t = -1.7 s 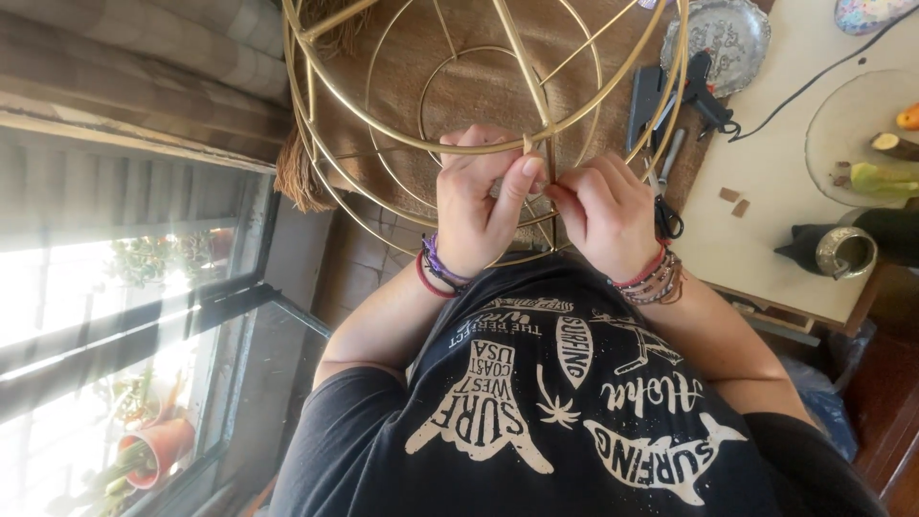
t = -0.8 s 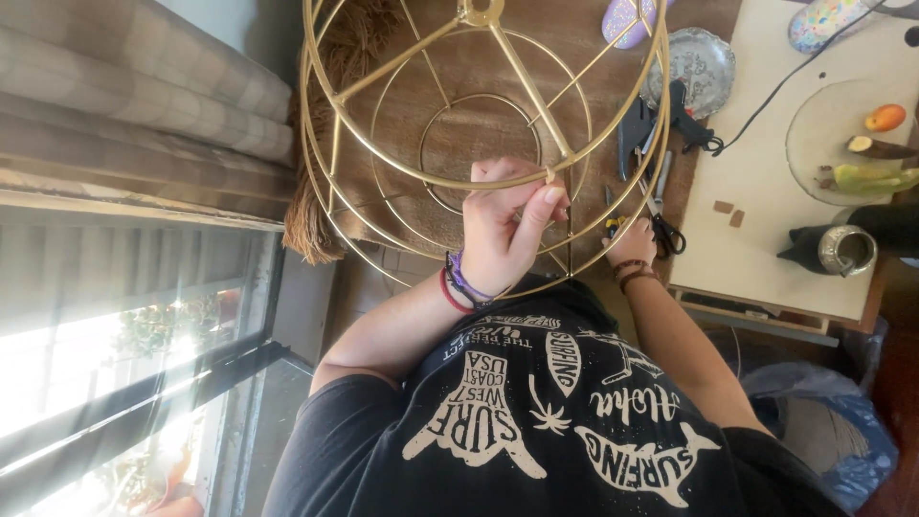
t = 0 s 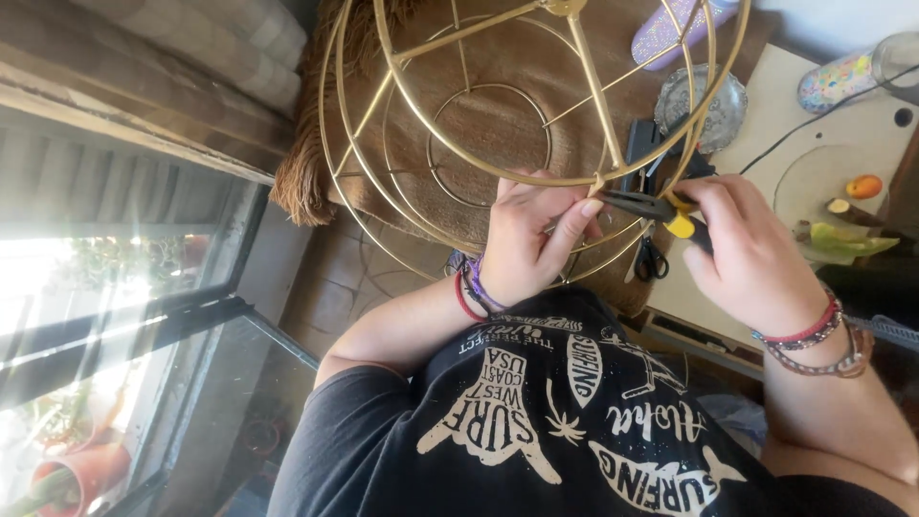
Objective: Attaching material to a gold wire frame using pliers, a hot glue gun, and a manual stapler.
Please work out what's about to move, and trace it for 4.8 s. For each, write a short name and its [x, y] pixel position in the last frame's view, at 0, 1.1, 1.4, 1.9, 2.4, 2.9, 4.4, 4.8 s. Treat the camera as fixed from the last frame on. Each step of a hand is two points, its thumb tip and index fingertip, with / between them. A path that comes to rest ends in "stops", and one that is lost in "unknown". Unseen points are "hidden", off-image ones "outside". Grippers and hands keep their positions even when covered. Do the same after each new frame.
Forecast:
yellow and black needle-nose pliers: [672, 215] [646, 202] [660, 206] [667, 207] [664, 204] [667, 202] [659, 208] [651, 194]
left hand: [591, 202]/[593, 239] [595, 209]/[591, 229] [607, 207]/[596, 241] [544, 194]/[534, 194] [548, 179]/[539, 175] [538, 182]/[529, 194] [593, 205]/[560, 231] [590, 207]/[588, 209]
right hand: [702, 239]/[682, 192] [707, 201]/[678, 168] [705, 200]/[673, 168] [705, 194]/[671, 172] [702, 206]/[664, 167] [708, 193]/[665, 158] [709, 197]/[659, 148] [698, 186]/[665, 160]

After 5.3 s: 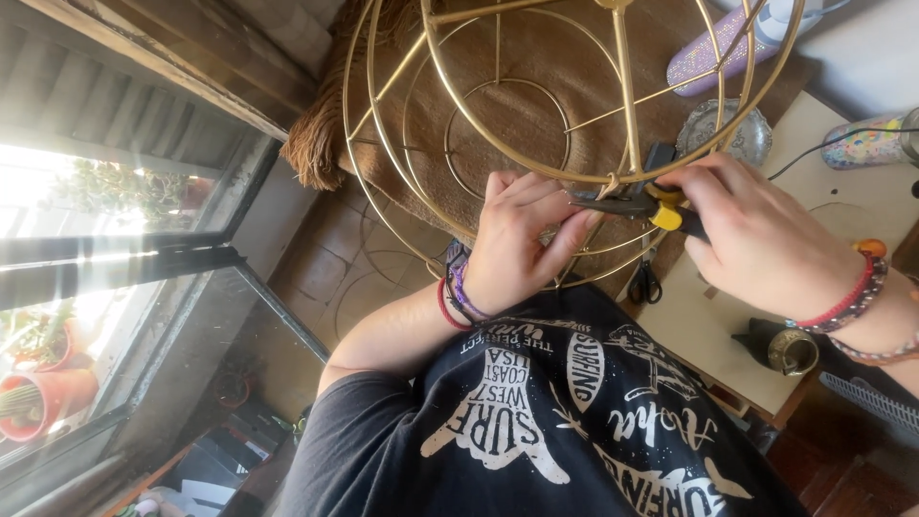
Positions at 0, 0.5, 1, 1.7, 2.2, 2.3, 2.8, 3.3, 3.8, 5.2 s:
gold wire lampshade frame: [550, 101] [550, 107] [551, 102] [554, 91] [555, 99] [560, 101] [577, 99] [618, 90] [652, 91] [565, 92]
yellow and black needle-nose pliers: [658, 210] [655, 211] [651, 218] [654, 211] [647, 217] [649, 218] [642, 230] [684, 293] [611, 264] [611, 264]
dark metal manual stapler: [659, 159] [659, 159] [659, 159] [659, 159] [659, 159] [659, 159] [659, 159] [659, 159] [659, 159] [679, 236]
thin tan fibre strand: [607, 187] [606, 191] [605, 192] [606, 190] [603, 196] [604, 195] [604, 201] [587, 212] [603, 199] [610, 204]
left hand: [594, 216]/[571, 232] [596, 230]/[592, 232] [586, 225]/[608, 230] [586, 224]/[610, 214] [591, 226]/[615, 227] [592, 226]/[614, 233] [598, 229]/[604, 240] [589, 256]/[571, 263] [648, 253]/[641, 286] [603, 237]/[595, 244]
right hand: [700, 233]/[669, 179] [691, 230]/[663, 180] [682, 241]/[658, 187] [686, 229]/[665, 196] [689, 229]/[680, 207] [685, 229]/[682, 208] [672, 250]/[667, 206] [663, 317]/[684, 304] [631, 238]/[665, 235] [676, 259]/[679, 213]

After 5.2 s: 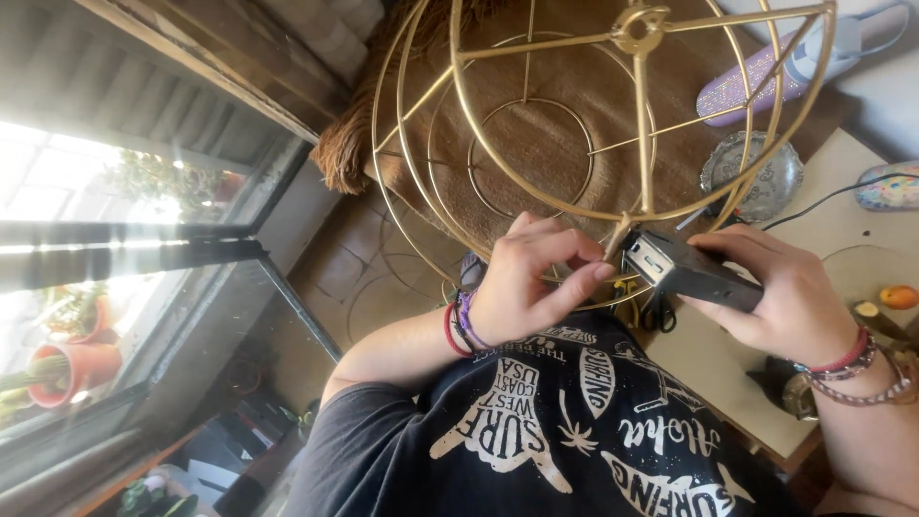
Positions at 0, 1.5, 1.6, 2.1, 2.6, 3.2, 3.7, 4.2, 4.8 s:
gold wire lampshade frame: [582, 126] [564, 111] [565, 112] [578, 117] [602, 144] [628, 155] [623, 154] [603, 144] [562, 143]
dark metal manual stapler: [689, 270] [669, 279] [675, 281] [745, 293] [793, 289] [686, 248] [650, 228] stops
thin tan fibre strand: [617, 237] [617, 220] [617, 221] [618, 223] [627, 225] [643, 223] [640, 224] [628, 230] [621, 235]
left hand: [608, 269]/[601, 274] [593, 261]/[592, 263] [593, 257]/[592, 260] [609, 240]/[597, 236] [609, 244]/[601, 240] [628, 255]/[637, 250] [628, 244]/[627, 241] [626, 269]/[609, 231] [602, 267]/[615, 239]
right hand: [685, 293]/[691, 248] [664, 316]/[673, 250] [670, 321]/[680, 252] [714, 328]/[717, 296] [753, 313]/[744, 297] [654, 260]/[657, 273] [638, 252]/[677, 244] [733, 262]/[745, 246] [617, 253]/[632, 225]

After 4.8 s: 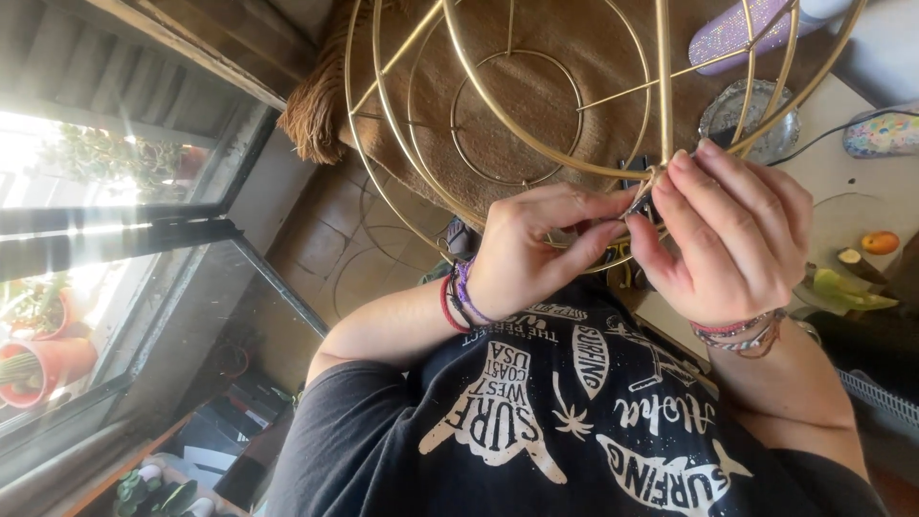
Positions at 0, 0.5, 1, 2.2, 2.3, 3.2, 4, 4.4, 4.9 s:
gold wire lampshade frame: [574, 89] [573, 92] [566, 92] [529, 79] [532, 78] [530, 90] [537, 95] [545, 93] [543, 88]
yellow and black needle-nose pliers: hidden hidden hidden [710, 274] [749, 288] [653, 275] [654, 300] [665, 272] [660, 275]
thin tan fibre strand: [642, 192] [640, 202] [629, 200] [573, 181] [574, 184] [587, 210] [591, 218] [597, 214] [596, 212]
left hand: [620, 230]/[634, 197] [622, 232]/[637, 204] [623, 231]/[635, 205] [637, 216]/[637, 210] [635, 216]/[626, 212] [625, 193]/[626, 197] [613, 210]/[605, 210] [612, 215]/[613, 210] [619, 217]/[613, 215]
right hand: [639, 213]/[653, 180] [644, 217]/[652, 183] [676, 214]/[658, 192] [687, 302]/[691, 290] [723, 306]/[721, 287] [648, 312]/[683, 283] [645, 342]/[622, 310] [653, 308]/[649, 270] [663, 318]/[684, 273]

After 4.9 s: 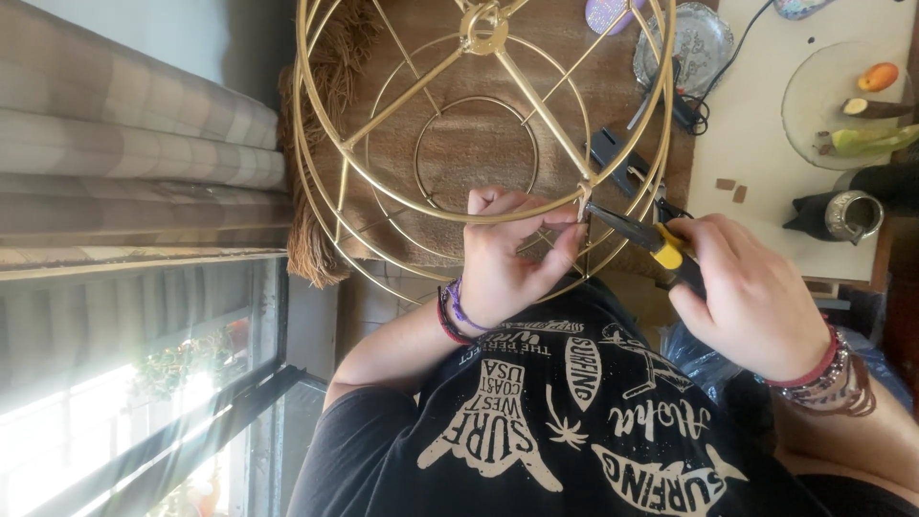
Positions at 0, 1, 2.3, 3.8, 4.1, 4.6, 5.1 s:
gold wire lampshade frame: [482, 122] [507, 112] [374, 137] stops
yellow and black needle-nose pliers: [658, 246] [691, 269] [620, 223] stops
thin tan fibre strand: [583, 203] [529, 229] [471, 298] stops
grey-fronted drawer with colourful supplies: hidden hidden [722, 298] [726, 310] [729, 322] stops
left hand: [581, 228]/[577, 228] [573, 252]/[554, 247] [763, 328]/[783, 330] [672, 331]/[689, 306] [671, 354]/[688, 329] [691, 333]/[699, 322] [695, 302]/[694, 294]
right hand: [685, 280]/[679, 232] [692, 298]/[698, 268] [694, 291]/[690, 290] [715, 342]/[734, 321] [715, 368]/[734, 344] [705, 361]/[721, 333] [720, 363]/[738, 345]

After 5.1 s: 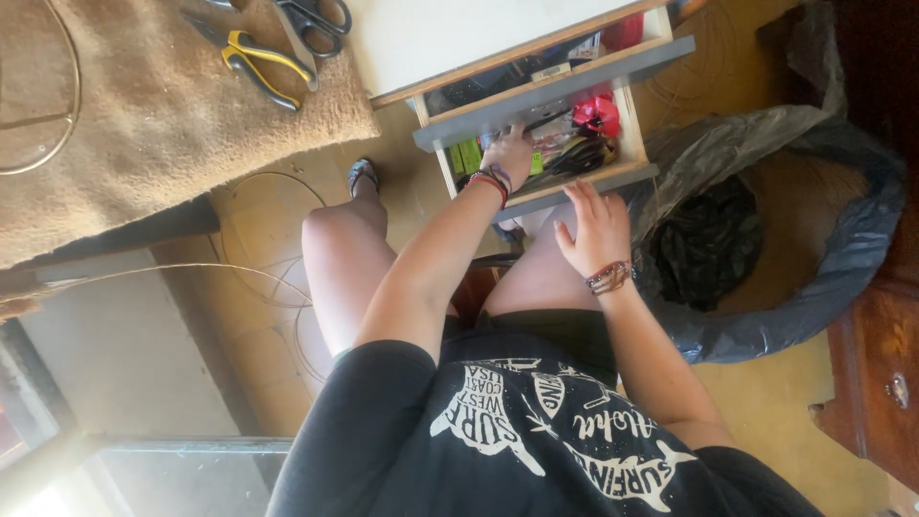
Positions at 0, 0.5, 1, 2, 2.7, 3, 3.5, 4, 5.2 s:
thin tan fibre strand: [179, 264] [179, 264] [179, 264] [179, 264] outside outside outside outside outside
long black clip: [543, 124] [546, 167] [549, 212] [64, 116] hidden hidden hidden hidden hidden
left hand: [524, 149]/[523, 139] [515, 187]/[529, 182] [524, 201]/[529, 178] outside unknown
right hand: [555, 222]/[563, 184] [533, 181]/[537, 172] [545, 212]/[539, 208] [136, 114]/[140, 104] unknown

